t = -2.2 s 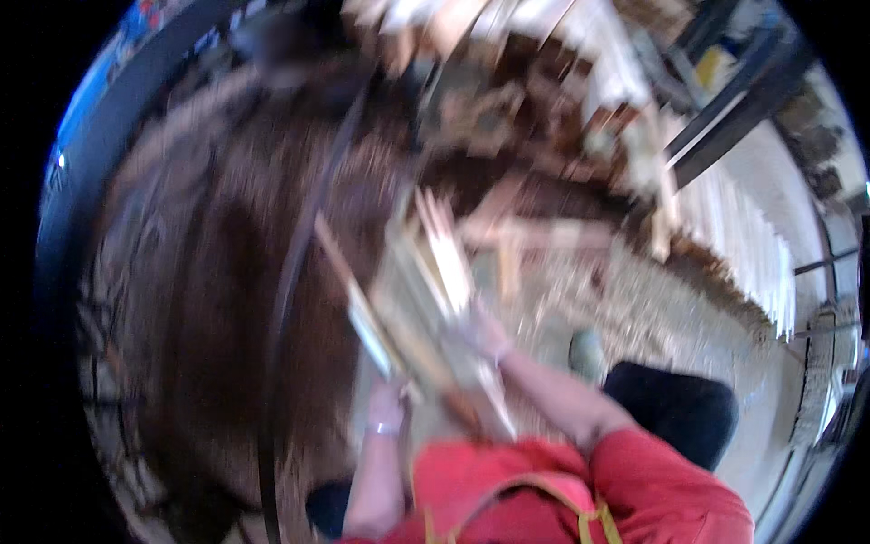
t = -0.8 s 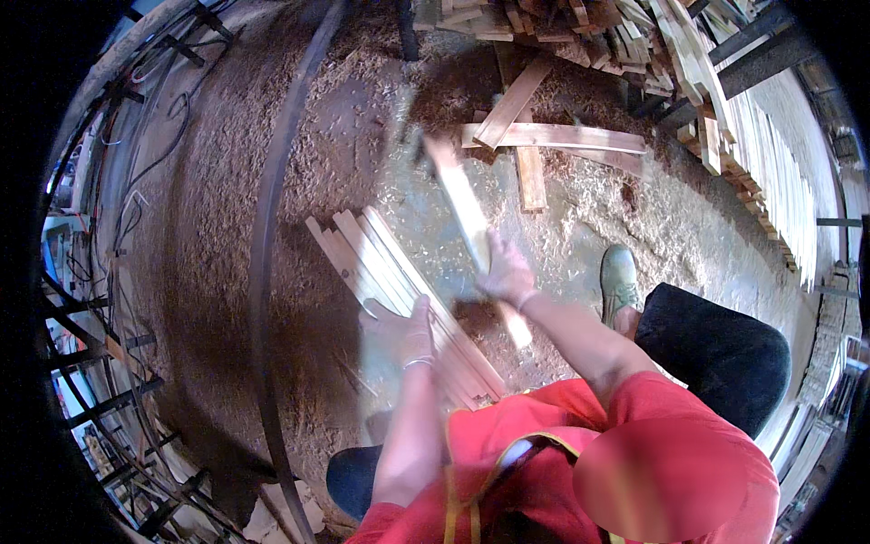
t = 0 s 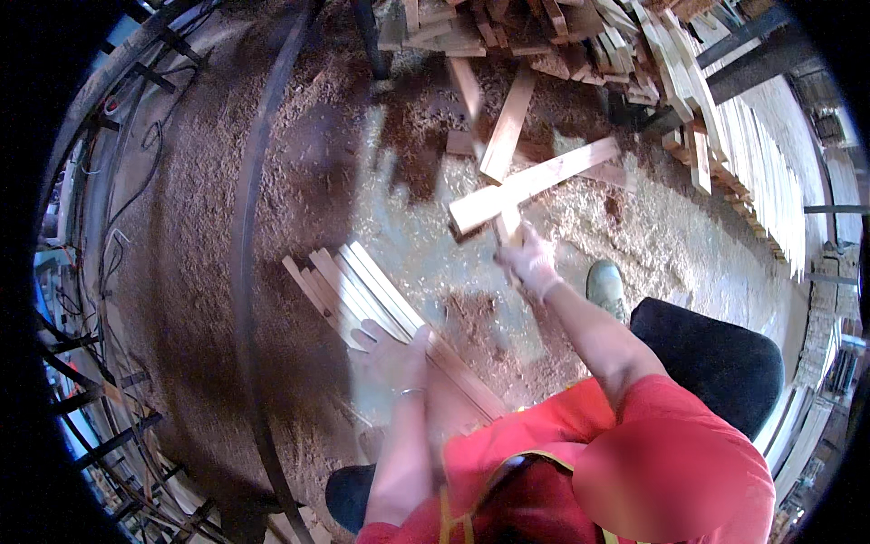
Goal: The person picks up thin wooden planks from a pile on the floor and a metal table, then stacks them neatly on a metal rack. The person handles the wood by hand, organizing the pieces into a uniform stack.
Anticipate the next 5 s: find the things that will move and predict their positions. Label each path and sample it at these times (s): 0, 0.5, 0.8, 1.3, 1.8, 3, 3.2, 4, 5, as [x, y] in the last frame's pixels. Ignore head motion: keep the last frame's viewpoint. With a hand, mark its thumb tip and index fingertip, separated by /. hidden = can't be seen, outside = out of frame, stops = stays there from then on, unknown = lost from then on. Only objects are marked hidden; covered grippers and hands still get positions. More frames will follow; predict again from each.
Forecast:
bundle of thin wooden planks: [387, 333] [395, 333] [400, 325] [397, 321] [400, 326] [434, 315] [501, 315] hidden hidden
reddish wooden plank: [508, 122] [508, 122] [545, 135] [580, 200] hidden hidden hidden hidden hidden
left hand: [429, 331]/[366, 322] [407, 323]/[360, 325] [412, 318]/[364, 318] [413, 318]/[364, 316] [405, 319]/[363, 321] [433, 344]/[406, 336] [509, 385]/[454, 385] unknown
right hand: [501, 253]/[516, 227] [494, 239]/[509, 221] [507, 178]/[545, 149] [550, 234]/[591, 208] [494, 259]/[488, 243] [508, 322]/[510, 292] [583, 345]/[577, 313] unknown

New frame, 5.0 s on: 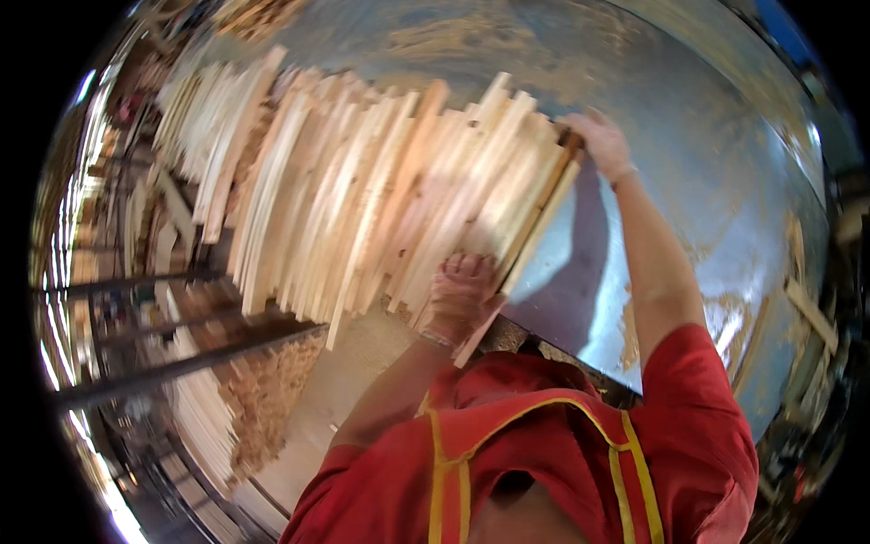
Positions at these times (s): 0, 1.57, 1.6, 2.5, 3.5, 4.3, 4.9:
bundle of thin wooden planks: [478, 211] [510, 233] [512, 231] [486, 234] [541, 186] stops
long tan wooden plank: [748, 351] [748, 351] [748, 351] [748, 351] [744, 355] [731, 216] [698, 206]
wide light wooden plank: [813, 314] [813, 314] [813, 314] [813, 314] [813, 314] [805, 280] [738, 221]
short wooden plank: [797, 252] [797, 252] [797, 252] [797, 252] [797, 252] [797, 252] [779, 253]
left hand: [499, 294]/[488, 259] [491, 210]/[481, 209] [490, 209]/[480, 207] [433, 252]/[430, 237] [638, 362]/[657, 335] [731, 253]/[719, 246] [678, 255]/[678, 248]
right hand: [575, 119]/[584, 108] [544, 219]/[559, 218] [544, 217]/[559, 215] [531, 279]/[544, 245] [737, 374]/[747, 368] [795, 278]/[790, 265] [774, 278]/[777, 275]

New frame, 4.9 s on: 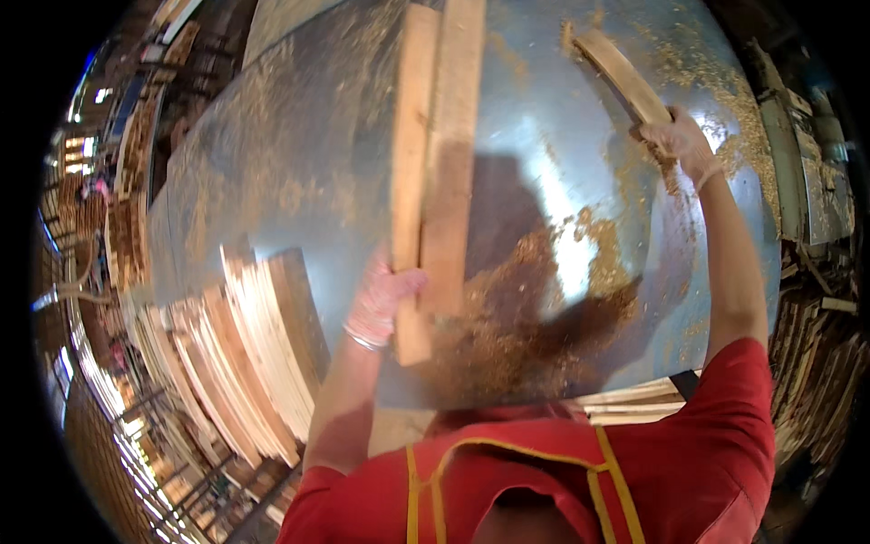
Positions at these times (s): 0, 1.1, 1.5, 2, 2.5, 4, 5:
bundle of thin wooden planks: [272, 347] [272, 347] [272, 347] [272, 347] [272, 347] [272, 347] [273, 381]
long tan wooden plank: [409, 184] [308, 221] [307, 207] [304, 197] [305, 226] [321, 348] hidden
wide light wooden plank: [453, 156] [326, 214] [326, 206] [324, 194] [319, 222] [330, 363] hidden
short wooden plank: [629, 88] [465, 115] [766, 213] [739, 111] [658, 39] hidden hidden
left hand: [399, 277]/[414, 254] [341, 275]/[309, 259] [346, 277]/[317, 266] [343, 272]/[311, 257] [337, 284]/[309, 280] [358, 433]/[345, 414] [322, 411]/[311, 401]
right hand: [636, 133]/[652, 116] [531, 134]/[523, 126] [745, 219]/[742, 222] [715, 107]/[715, 108] [641, 60]/[646, 65] [349, 372]/[355, 339] [286, 234]/[296, 219]

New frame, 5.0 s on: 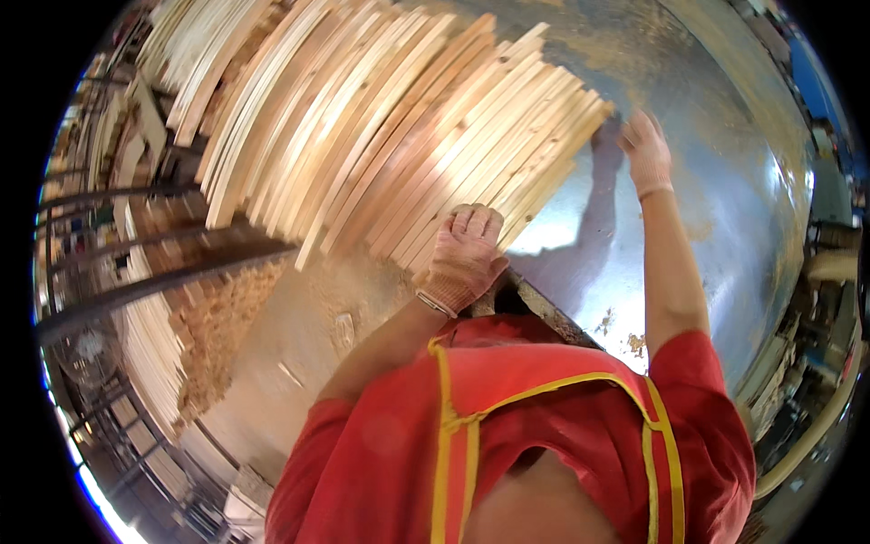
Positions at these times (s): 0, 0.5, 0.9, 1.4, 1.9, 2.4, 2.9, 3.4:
bundle of thin wooden planks: [500, 170] [523, 169] [526, 177] [722, 80] [525, 208] [501, 200] [481, 195] [481, 195]
left hand: [500, 251]/[494, 230] [461, 300]/[459, 288] [511, 180]/[486, 164] [671, 90]/[644, 21] [466, 170]/[491, 143] [418, 245]/[438, 219] [402, 317]/[391, 325] [420, 292]/[423, 306]
right hand: [636, 118]/[629, 113] [569, 203]/[575, 196] [562, 203]/[572, 199] [719, 172]/[737, 154] [548, 249]/[573, 228] [541, 223]/[557, 202] [539, 308]/[551, 286] [532, 296]/[543, 266]

